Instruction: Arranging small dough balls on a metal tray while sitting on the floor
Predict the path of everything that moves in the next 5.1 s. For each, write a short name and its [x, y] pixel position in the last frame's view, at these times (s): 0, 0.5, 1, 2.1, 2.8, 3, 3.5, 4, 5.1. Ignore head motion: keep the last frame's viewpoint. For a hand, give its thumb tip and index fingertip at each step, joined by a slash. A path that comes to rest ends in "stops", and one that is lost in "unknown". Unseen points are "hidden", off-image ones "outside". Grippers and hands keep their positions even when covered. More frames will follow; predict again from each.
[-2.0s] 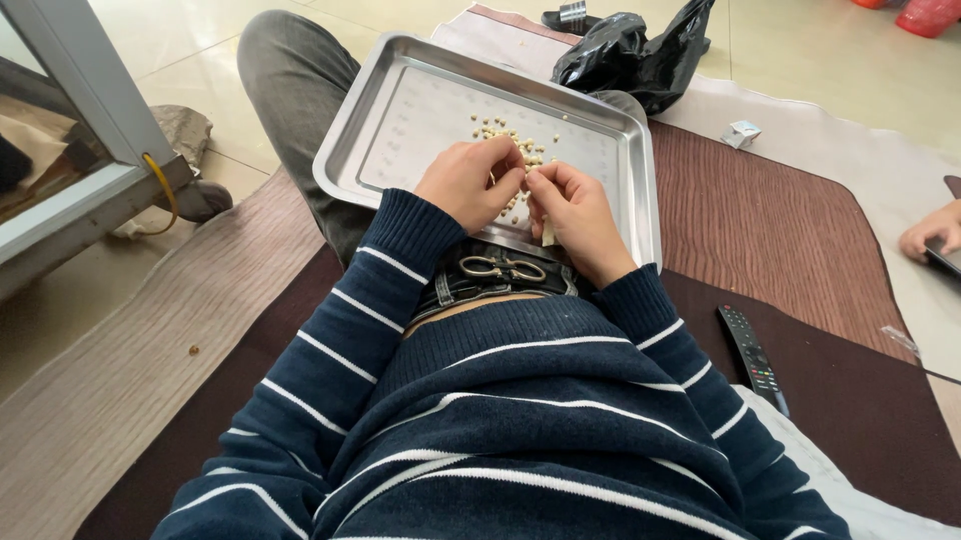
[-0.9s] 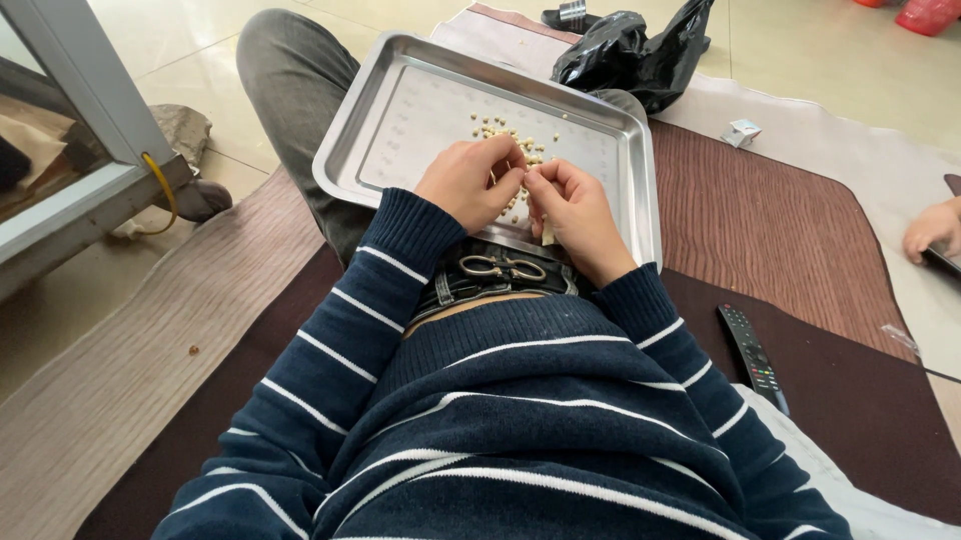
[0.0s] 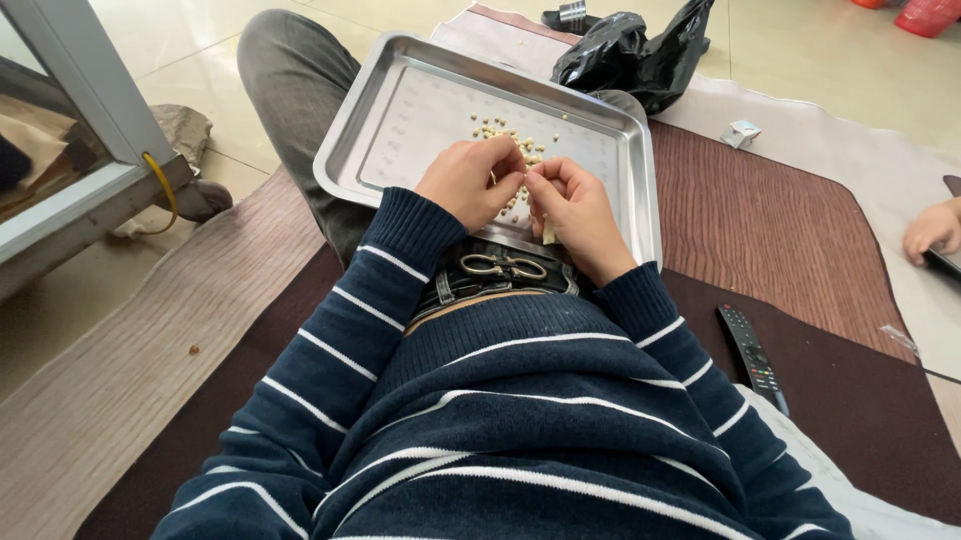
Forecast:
lump of pale dough: [550, 233] [548, 231] [548, 234] [548, 233] [567, 224] [565, 225] [572, 200] [543, 215] [548, 212]
left hand: [516, 181]/[513, 177] [515, 179]/[513, 179] [520, 181]/[511, 183] [517, 182]/[514, 179] [513, 157]/[488, 168] [499, 163]/[496, 149] [510, 188]/[504, 179] [511, 188]/[505, 184] [505, 153]/[500, 150]
right hand: [531, 173]/[529, 176] [531, 174]/[528, 177] [530, 178]/[526, 186] [530, 173]/[526, 183] [580, 145]/[572, 178] [565, 153]/[555, 159] [571, 171]/[579, 140] [546, 176]/[525, 172] [542, 205]/[525, 176]

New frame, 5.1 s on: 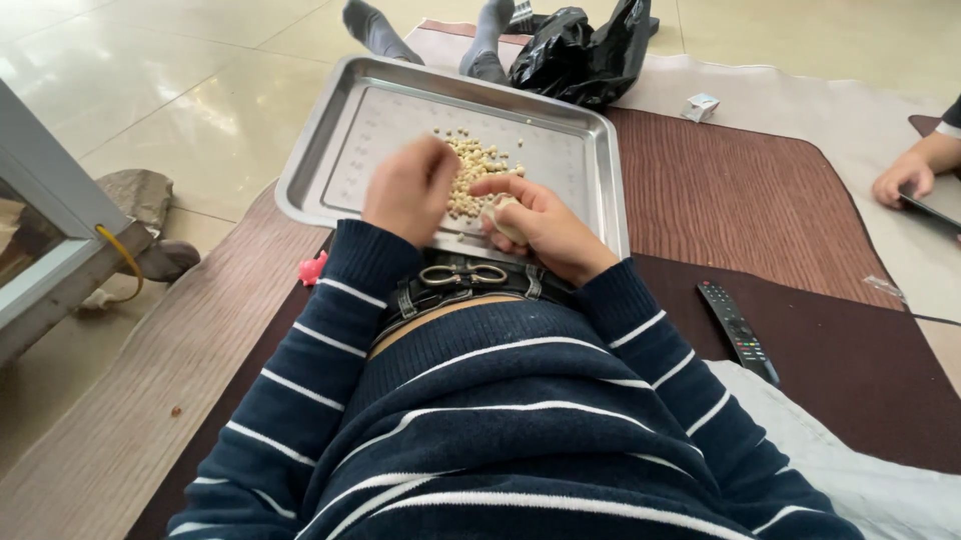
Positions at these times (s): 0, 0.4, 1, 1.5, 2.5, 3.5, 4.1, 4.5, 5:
rectangular metal tray: [455, 159] [470, 147] [467, 157] [487, 154] [485, 158] [740, 222] [779, 276] [753, 262] [792, 260]
lump of pale dough: [506, 219] [602, 193] [739, 157] hidden hidden [914, 365] [950, 418] [859, 392] [717, 352]
left hand: [455, 166]/[451, 164] [448, 161]/[438, 161] [496, 175]/[474, 176] [503, 173]/[483, 175] [505, 162]/[478, 174] [799, 261]/[769, 258] [721, 323]/[707, 317] [708, 308]/[687, 292] [762, 252]/[754, 245]
right hand: [499, 213]/[479, 186] [546, 152]/[531, 158] [707, 139]/[720, 144] [703, 213]/[731, 232] [793, 223]/[790, 249] [924, 322]/[889, 313] [936, 368]/[918, 385] [912, 333]/[953, 365] [758, 289]/[722, 304]

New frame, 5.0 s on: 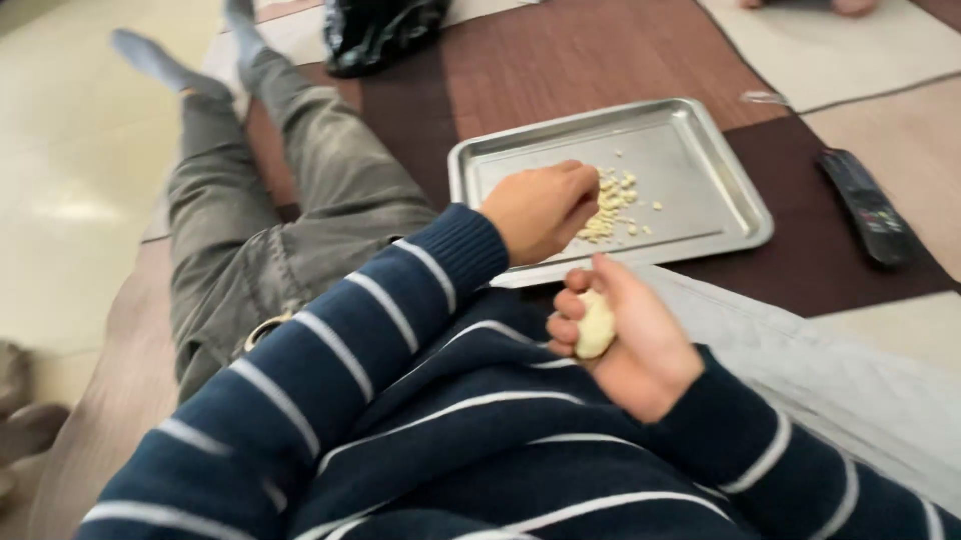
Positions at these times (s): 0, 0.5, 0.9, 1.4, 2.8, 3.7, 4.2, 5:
rectangular metal tray: [608, 189] [608, 189] [608, 189] [608, 189] [478, 176] [339, 316] [314, 303] [283, 310]
lump of pale dough: [595, 324] [626, 265] [635, 253] hidden [710, 192] [603, 148] [569, 149] [362, 154]
left hand: [594, 208]/[587, 200] [604, 222]/[597, 217] [607, 214]/[599, 209] [604, 199]/[585, 195] [315, 176]/[281, 137] [24, 453]/[13, 395] [6, 432]/outside outside
right hand: [605, 245]/[580, 277] [617, 210]/[604, 225] [615, 208]/[615, 220] [678, 175]/[677, 202] [669, 182]/[676, 215] [562, 167]/[562, 201] [530, 165]/[533, 203] [314, 161]/[305, 143]

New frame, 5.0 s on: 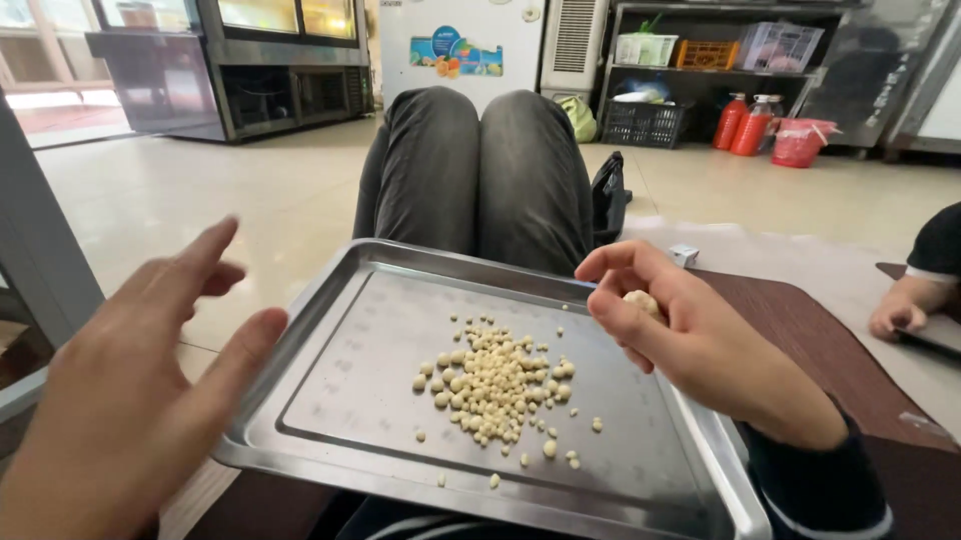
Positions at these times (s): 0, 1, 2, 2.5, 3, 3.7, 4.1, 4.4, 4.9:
rectangular metal tray: [493, 382] [493, 382] [546, 371] [604, 328] [603, 342] [596, 370] [552, 357] [554, 370] [504, 360]
lump of pale dough: [641, 306] [572, 433] [807, 339] hidden hidden hidden hidden hidden hidden
left hand: [292, 335]/[254, 234] [533, 462]/[547, 419] [344, 340]/[334, 292] [415, 312]/[421, 286] [451, 301]/[445, 288] [343, 385]/[343, 338] [323, 406]/[313, 367] [335, 409]/[322, 358] [301, 382]/[291, 349]
right hand: [610, 296]/[588, 282] [550, 473]/[511, 345] [825, 326]/[795, 310] [872, 373]/[797, 373] [846, 436]/[782, 403] [950, 444]/[866, 434] [855, 392]/[781, 384] [848, 385]/[789, 383] [774, 386]/[724, 375]

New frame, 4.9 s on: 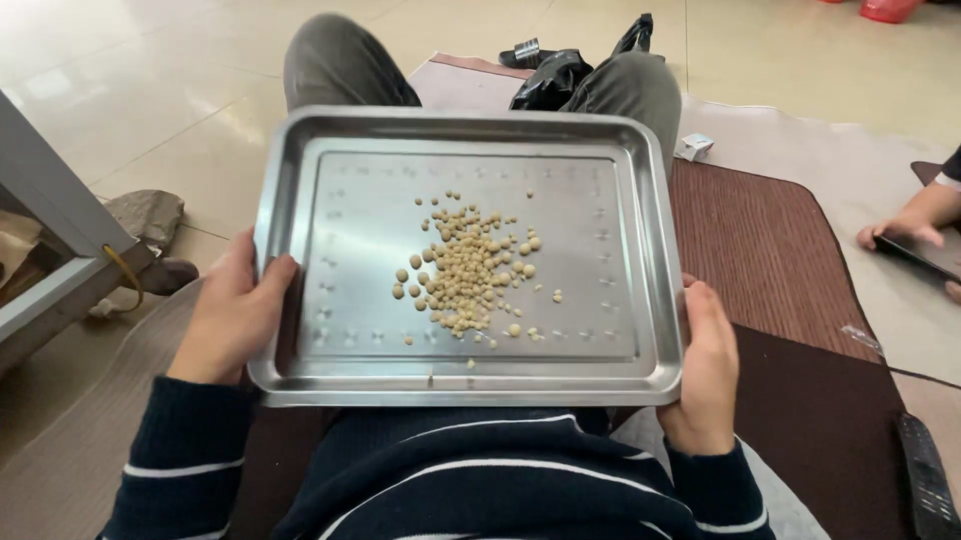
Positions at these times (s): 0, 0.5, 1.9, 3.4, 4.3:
rectangular metal tray: [468, 255] [449, 235] [372, 280] stops
lump of pale dough: hidden [647, 291] [502, 301] [506, 310] [508, 322]
left hand: [284, 266]/[274, 235] [296, 247]/[277, 208] [472, 287]/[466, 282] [468, 289]/[468, 284] [472, 293]/[471, 294]
right hand: [701, 293]/[665, 280] [612, 293]/[644, 239] [496, 275]/[488, 260] [496, 276]/[487, 288] [497, 278]/[489, 285]

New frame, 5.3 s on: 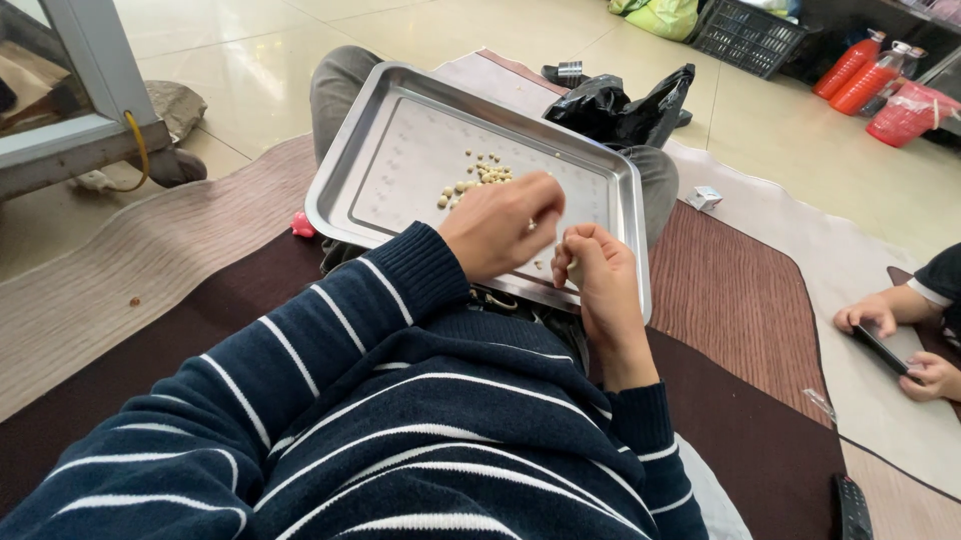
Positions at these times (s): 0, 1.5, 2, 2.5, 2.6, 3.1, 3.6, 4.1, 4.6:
left hand: [556, 214]/[549, 215] [561, 196]/[524, 210] [555, 229]/[577, 198] [564, 214]/[540, 219] [564, 210]/[532, 218] [553, 187]/[536, 188] [561, 246]/[548, 241] [557, 232]/[544, 234] [552, 199]/[548, 196]
right hand: [571, 232]/[566, 248] [570, 225]/[564, 231] [569, 227]/[561, 226] [582, 217]/[558, 220] [593, 214]/[562, 216] [595, 212]/[569, 211] [585, 221]/[584, 197] [571, 229]/[561, 205] [579, 222]/[549, 225]

